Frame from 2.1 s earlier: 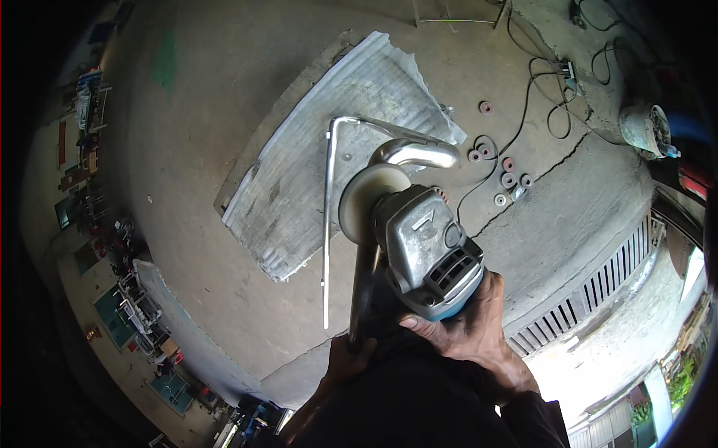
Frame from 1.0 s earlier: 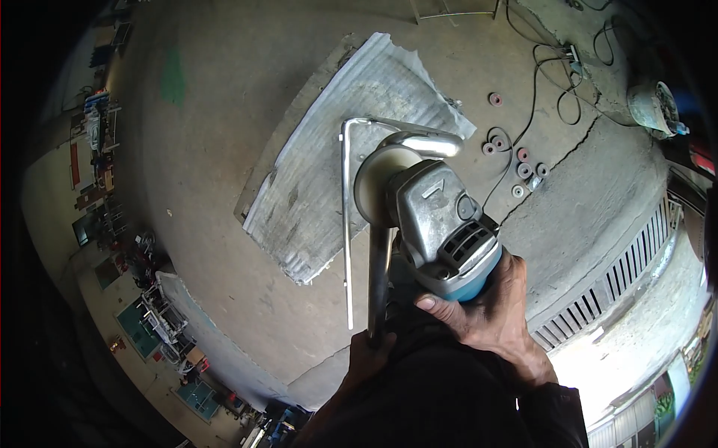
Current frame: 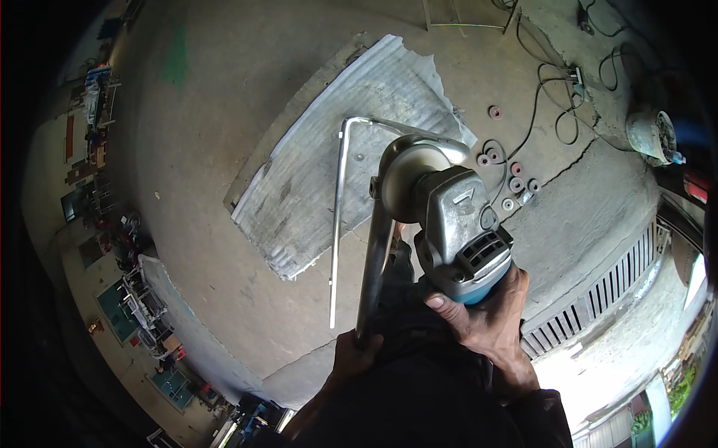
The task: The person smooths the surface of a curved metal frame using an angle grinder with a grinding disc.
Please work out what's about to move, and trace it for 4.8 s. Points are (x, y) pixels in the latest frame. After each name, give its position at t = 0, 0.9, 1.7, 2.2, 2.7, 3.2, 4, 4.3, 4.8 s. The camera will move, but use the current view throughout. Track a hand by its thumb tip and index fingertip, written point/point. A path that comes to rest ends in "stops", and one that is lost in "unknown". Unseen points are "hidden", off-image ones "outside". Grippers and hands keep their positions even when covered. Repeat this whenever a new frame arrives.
angle grinder with disc: (453, 226) (488, 263) (434, 253) (441, 216) (423, 226) (454, 240) (428, 238) (443, 220) (538, 247)
curved steel tube frame: (393, 150) (367, 139) (381, 141) (399, 139) (409, 144) (410, 151) (429, 148) (428, 141) (391, 144)
left hand: (381, 338)/(370, 345) (355, 336)/(345, 345) (363, 333)/(354, 332) (377, 332)/(366, 335) (379, 332)/(368, 337) (379, 333)/(370, 335) (381, 334)/(374, 331) (381, 334)/(374, 332) (363, 332)/(355, 333)
right hand: (426, 300)/(464, 257) (478, 321)/(493, 277) (409, 331)/(450, 271) (402, 293)/(459, 235) (389, 310)/(443, 257) (416, 325)/(468, 267) (398, 322)/(451, 264) (407, 306)/(463, 246) (535, 297)/(550, 245)

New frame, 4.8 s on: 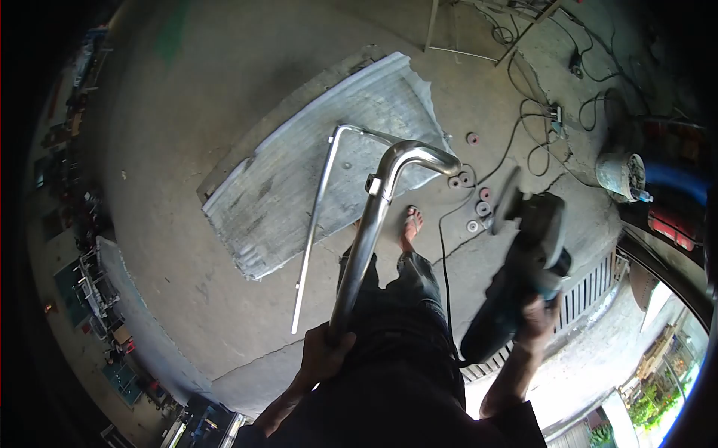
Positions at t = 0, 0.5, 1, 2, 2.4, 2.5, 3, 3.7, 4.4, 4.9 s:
angle grinder with disc: (527, 263) (506, 254) (492, 231) (528, 285) (420, 239) (423, 229) (420, 211) (403, 223) (400, 215) (397, 214)
curved steel tube frame: (395, 159) (168, 113) (287, 124) (344, 134) (378, 151) (383, 155) (392, 152) (389, 157) (376, 151) (372, 152)
left hand: (352, 336)/(341, 337) (187, 287)/(178, 276) (278, 196)/(268, 192) (323, 316)/(313, 324) (341, 323)/(329, 325) (344, 325)/(331, 326) (347, 327)/(333, 330) (345, 328)/(331, 330) (339, 323)/(329, 329) (338, 324)/(327, 331)
right hand: (527, 302)/(533, 263) (503, 254)/(503, 257) (488, 230)/(494, 236) (545, 304)/(530, 264) (384, 317)/(459, 257) (378, 305)/(454, 249) (376, 283)/(446, 229) (368, 300)/(431, 237) (371, 292)/(425, 223) (368, 291)/(424, 221)

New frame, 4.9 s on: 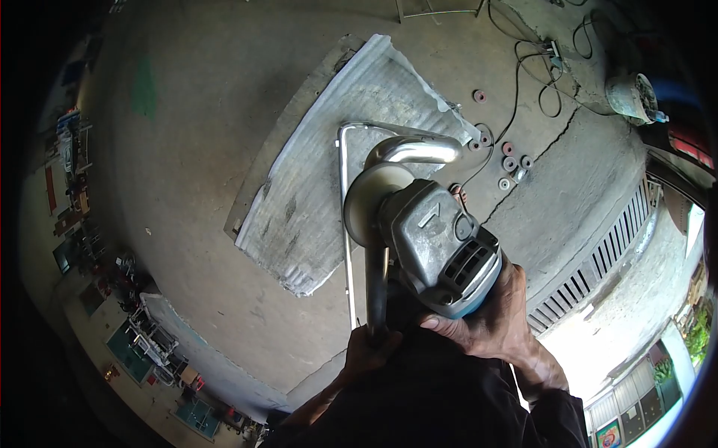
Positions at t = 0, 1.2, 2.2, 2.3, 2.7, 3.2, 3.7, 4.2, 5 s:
angle grinder with disc: (433, 237) (433, 234) (431, 238) (445, 246) (456, 217) (426, 234) (445, 214) (417, 231) (416, 222)
curved steel tube frame: (386, 152) (392, 153) (392, 158) (388, 161) (391, 157) (400, 148) (395, 149) (404, 142) (410, 133)
right hand: (422, 327)/(463, 234) (424, 328)/(479, 230) (413, 333)/(465, 245) (427, 335)/(473, 259) (429, 316)/(484, 243) (402, 329)/(447, 256) (420, 315)/(467, 249) (402, 328)/(458, 256) (390, 322)/(455, 251)

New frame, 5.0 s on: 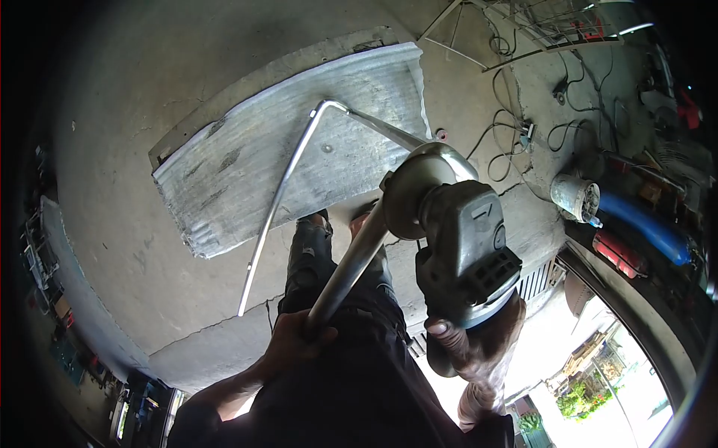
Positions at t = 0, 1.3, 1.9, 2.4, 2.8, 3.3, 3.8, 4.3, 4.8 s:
angle grinder with disc: (462, 241) (472, 338) (456, 328) (451, 317) (487, 309) (505, 302) (507, 304) (501, 306) (488, 344)
curved steel tube frame: (422, 149) (356, 69) (289, 52) (298, 57) (306, 53) (218, 48) (429, 202) (441, 228) (445, 247)
left hand: (336, 334)/(320, 330) (235, 288)/(237, 312) (195, 144)/(195, 154) (330, 211)/(320, 199) (332, 201)/(322, 196) (171, 304)/(167, 305) (236, 331)/(235, 339) (256, 340)/(257, 349) (322, 360)/(309, 355)
right hand: (431, 327)/(469, 273) (476, 338)/(474, 328) (459, 331)/(457, 321) (456, 328)/(454, 312) (494, 316)/(487, 303) (507, 311)/(506, 291) (508, 310)/(505, 293) (505, 314)/(498, 296) (473, 379)/(484, 345)

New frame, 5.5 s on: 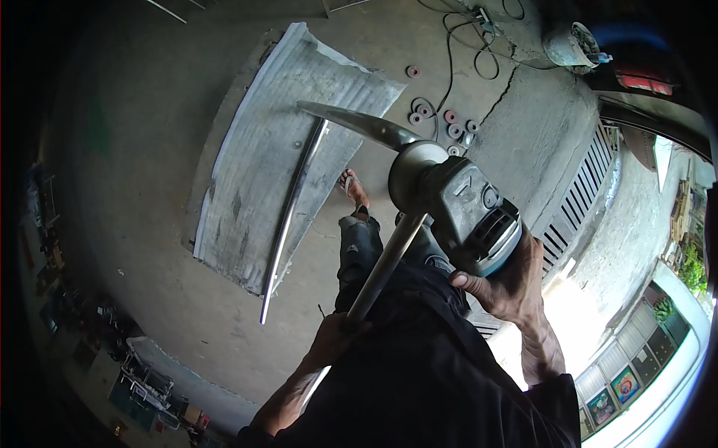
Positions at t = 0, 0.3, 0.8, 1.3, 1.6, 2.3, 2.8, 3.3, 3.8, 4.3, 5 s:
angle grinder with disc: (462, 211) (486, 215) (483, 209) (465, 210) (470, 210) (470, 210) (456, 211) (462, 209) (475, 226) (474, 238) (483, 219)
curved steel tube frame: (402, 140) (421, 152) (415, 152) (397, 143) (401, 144) (406, 143) (398, 138) (399, 140) (425, 154) (436, 155) (438, 151)
right hand: (451, 288)/(485, 217) (468, 281)/(498, 224) (466, 276)/(495, 220) (448, 281)/(488, 219) (449, 279)/(487, 222) (450, 277)/(487, 221) (438, 281)/(485, 219) (442, 279)/(484, 217) (455, 288)/(488, 235) (455, 308)/(500, 243) (465, 278)/(493, 244)

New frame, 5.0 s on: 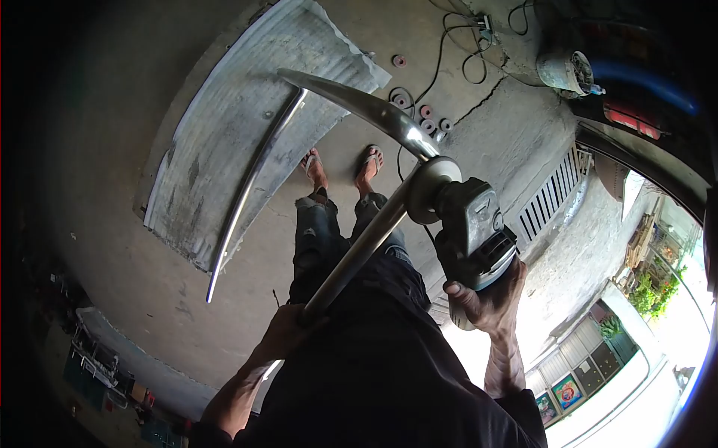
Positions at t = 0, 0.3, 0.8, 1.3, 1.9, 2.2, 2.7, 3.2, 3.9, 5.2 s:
angle grinder with disc: (469, 226) (458, 243) (472, 205) (474, 220) (460, 255) (461, 218) (462, 234) (466, 253) (465, 222) (469, 219)
curved steel tube frame: (422, 146) (425, 152) (397, 129) (409, 144) (418, 154) (400, 129) (427, 145) (433, 152) (422, 133) (410, 132)
right hand: (445, 286)/(473, 252) (430, 306)/(463, 262) (458, 286)/(479, 233) (459, 283)/(477, 242) (439, 322)/(484, 266) (432, 293)/(481, 233) (437, 299)/(475, 253) (444, 310)/(474, 280) (434, 294)/(483, 232) (444, 291)/(480, 240)

